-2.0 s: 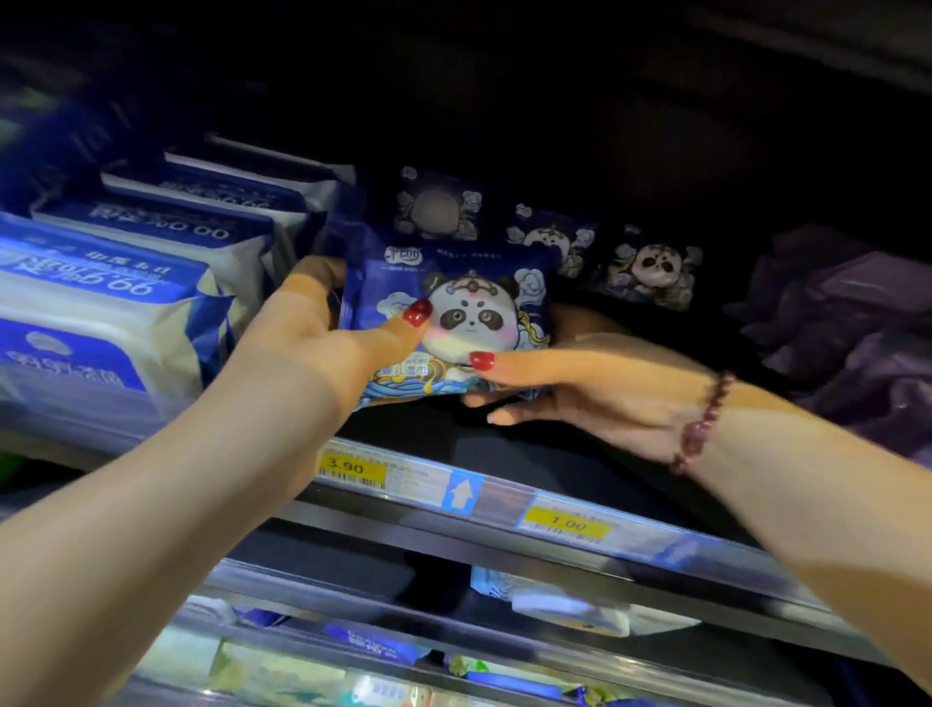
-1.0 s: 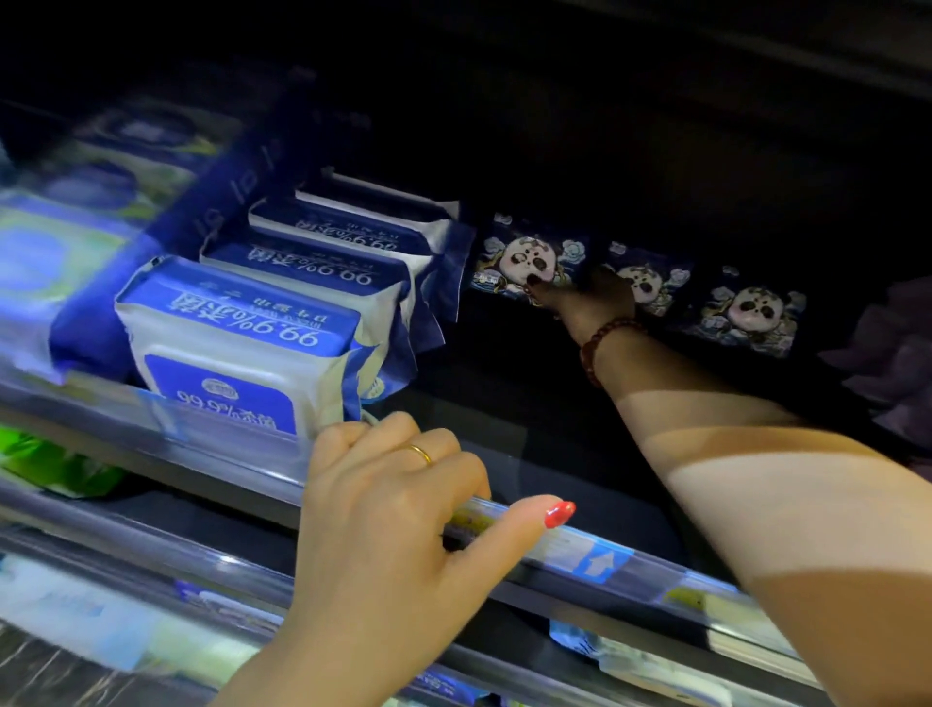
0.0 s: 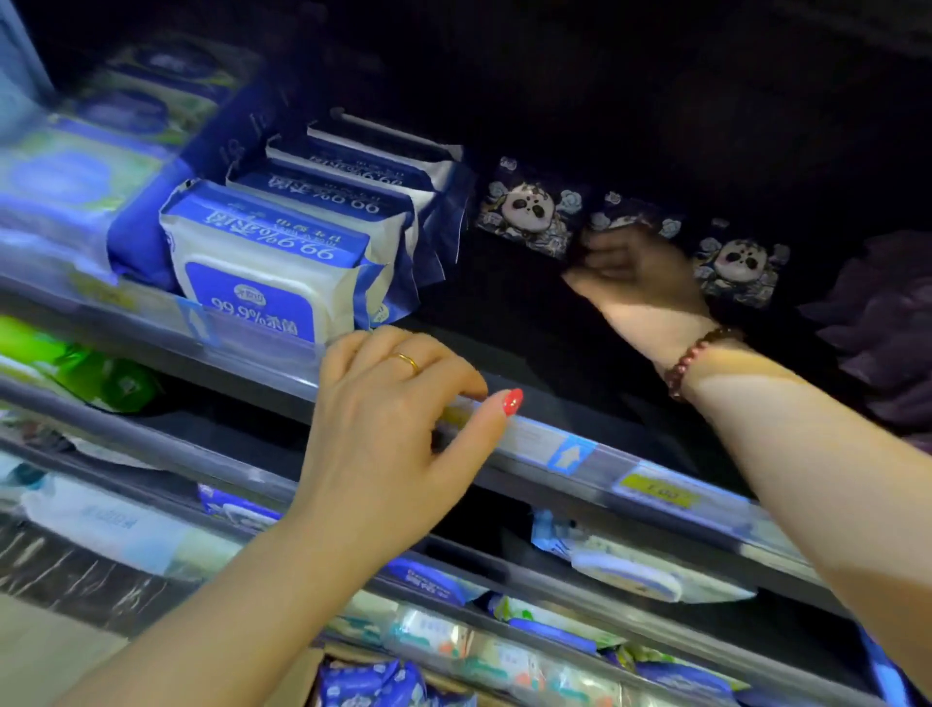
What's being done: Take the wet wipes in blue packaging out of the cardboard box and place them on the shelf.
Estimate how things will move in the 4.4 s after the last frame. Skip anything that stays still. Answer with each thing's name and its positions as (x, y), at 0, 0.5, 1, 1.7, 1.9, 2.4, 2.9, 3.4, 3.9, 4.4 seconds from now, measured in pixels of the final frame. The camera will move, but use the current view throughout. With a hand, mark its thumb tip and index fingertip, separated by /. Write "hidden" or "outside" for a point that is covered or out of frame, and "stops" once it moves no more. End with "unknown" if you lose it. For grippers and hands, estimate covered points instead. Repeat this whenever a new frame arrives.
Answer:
blue panda wet wipes pack: hidden outside outside outside outside outside outside outside outside (524, 402)
blue panda wet wipes pack: hidden outside outside outside outside outside outside outside outside (842, 377)
left hand: (509, 390)/(475, 403) outside/(439, 633) outside outside outside/(377, 706) outside outside outside outside (506, 401)/(493, 345)
right hand: (562, 269)/(577, 248) outside/(643, 663) outside outside outside outside outside outside outside (841, 343)/outside

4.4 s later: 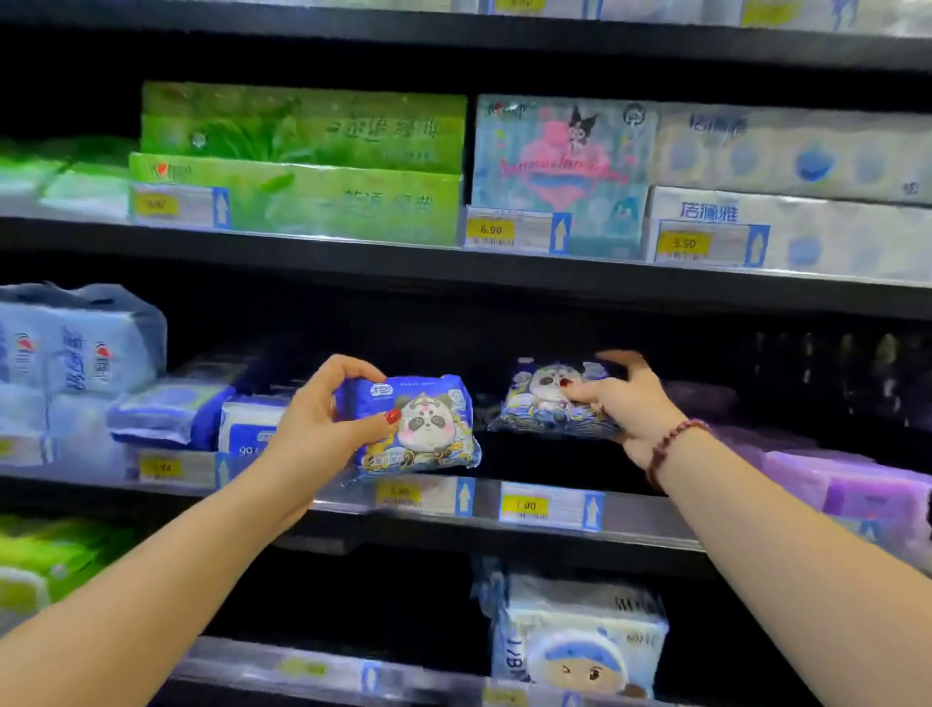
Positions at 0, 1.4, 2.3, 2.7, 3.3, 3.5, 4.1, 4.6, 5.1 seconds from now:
blue panda wet wipes pack: (412, 426) (423, 430) (437, 436) (517, 425) (569, 431) (577, 428) (575, 422) (574, 422) (568, 429)
blue panda wet wipes pack: (556, 399) (501, 418) hidden hidden (496, 416) stops
left hand: (400, 416)/(388, 385) (404, 428)/(405, 399) (422, 428)/(421, 394) (444, 448)/(440, 425) (464, 458)/(436, 472) (464, 461)/(433, 474) (465, 466)/(448, 459) (473, 457)/(450, 455) (471, 521)/(460, 473)
right hand: (557, 392)/(586, 357) (519, 399)/(518, 392) (448, 439)/(438, 397) (522, 431)/(518, 398) (573, 441)/(574, 411) (586, 439)/(585, 410) (580, 425)/(589, 393) (582, 414)/(590, 385) (551, 479)/(559, 436)

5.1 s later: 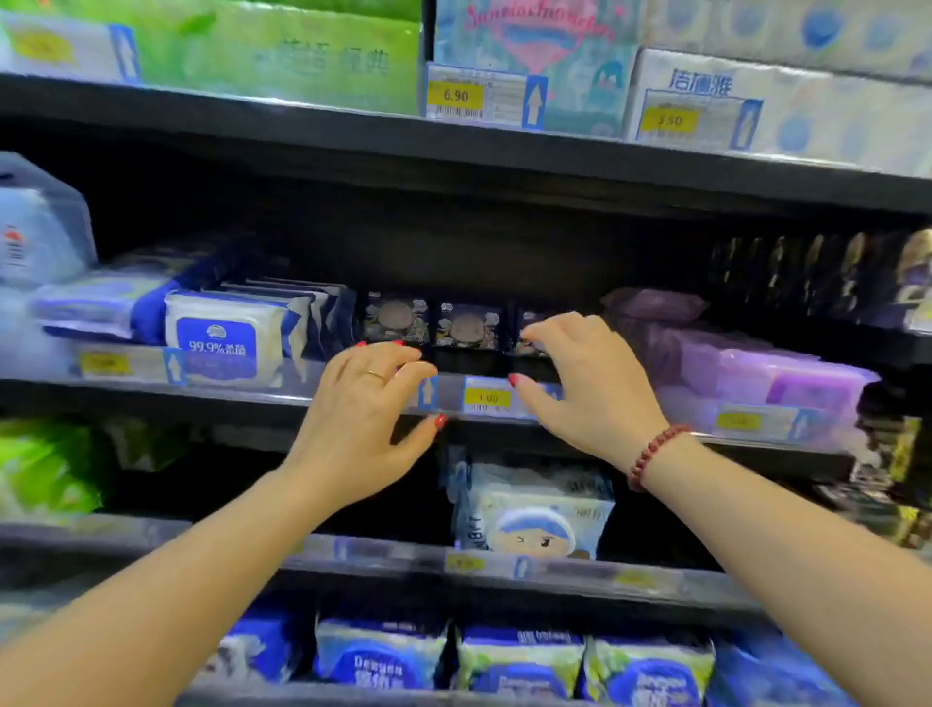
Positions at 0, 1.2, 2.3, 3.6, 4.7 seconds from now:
left hand: (434, 418)/(425, 374) outside outside outside outside
right hand: (516, 378)/(526, 338) outside outside outside outside

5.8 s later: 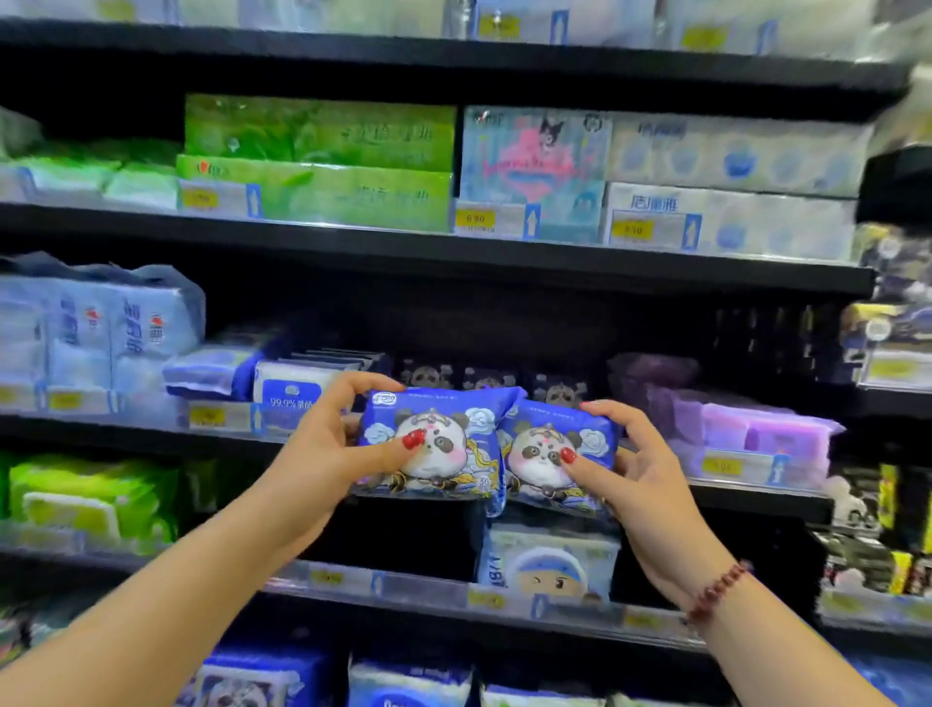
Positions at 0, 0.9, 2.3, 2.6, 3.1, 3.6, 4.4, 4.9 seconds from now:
blue panda wet wipes pack: (434, 443) (409, 384) (415, 393) (414, 396) (488, 380) (496, 391) (489, 390) (475, 383)
blue panda wet wipes pack: (556, 458) (492, 361) (419, 371) stops
left hand: (432, 437)/(405, 392) (402, 382)/(391, 351) (413, 389)/(400, 358) (412, 390)/(400, 358) (438, 413)/(419, 418) (439, 413)/(408, 425) (440, 415)/(408, 426) (431, 430)/(430, 402)
right hand: (560, 466)/(578, 416) (490, 360)/(501, 332) (449, 360)/(457, 343) (433, 409)/(426, 398) (493, 389)/(499, 360) (506, 399)/(511, 380) (499, 378)/(516, 363) (488, 382)/(496, 367)

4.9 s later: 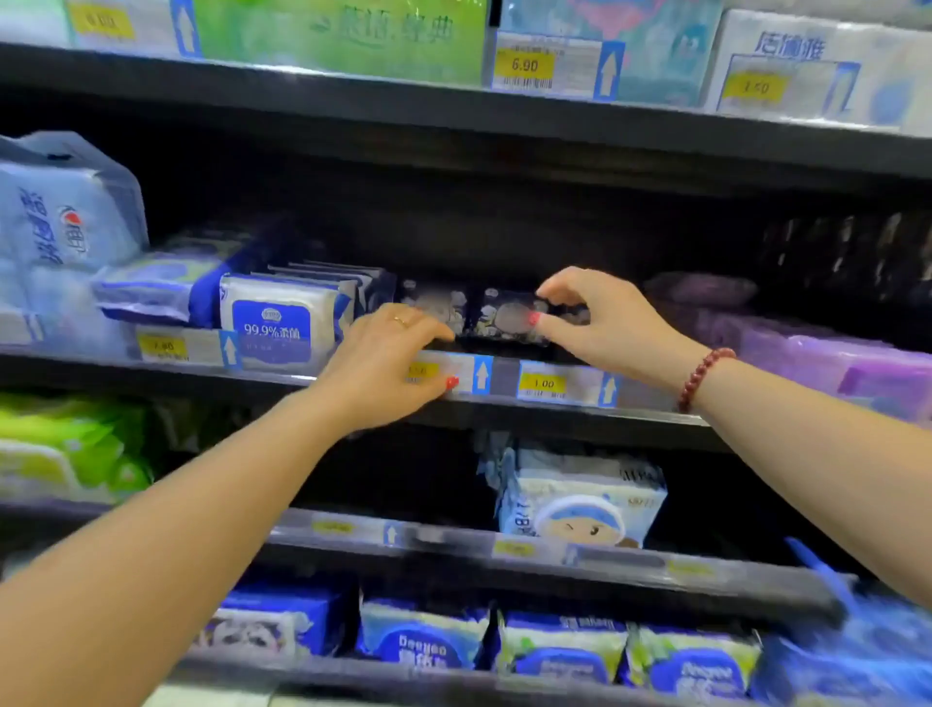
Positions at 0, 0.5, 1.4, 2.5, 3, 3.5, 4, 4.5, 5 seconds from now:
blue panda wet wipes pack: hidden outside outside hidden outside outside outside outside (596, 593)
left hand: (454, 376)/(451, 340) (469, 674)/(474, 589) outside outside outside outside outside outside (433, 629)/(418, 559)
right hand: (529, 316)/(535, 297) (559, 655)/(563, 600) outside outside outside outside outside outside (596, 607)/(596, 563)

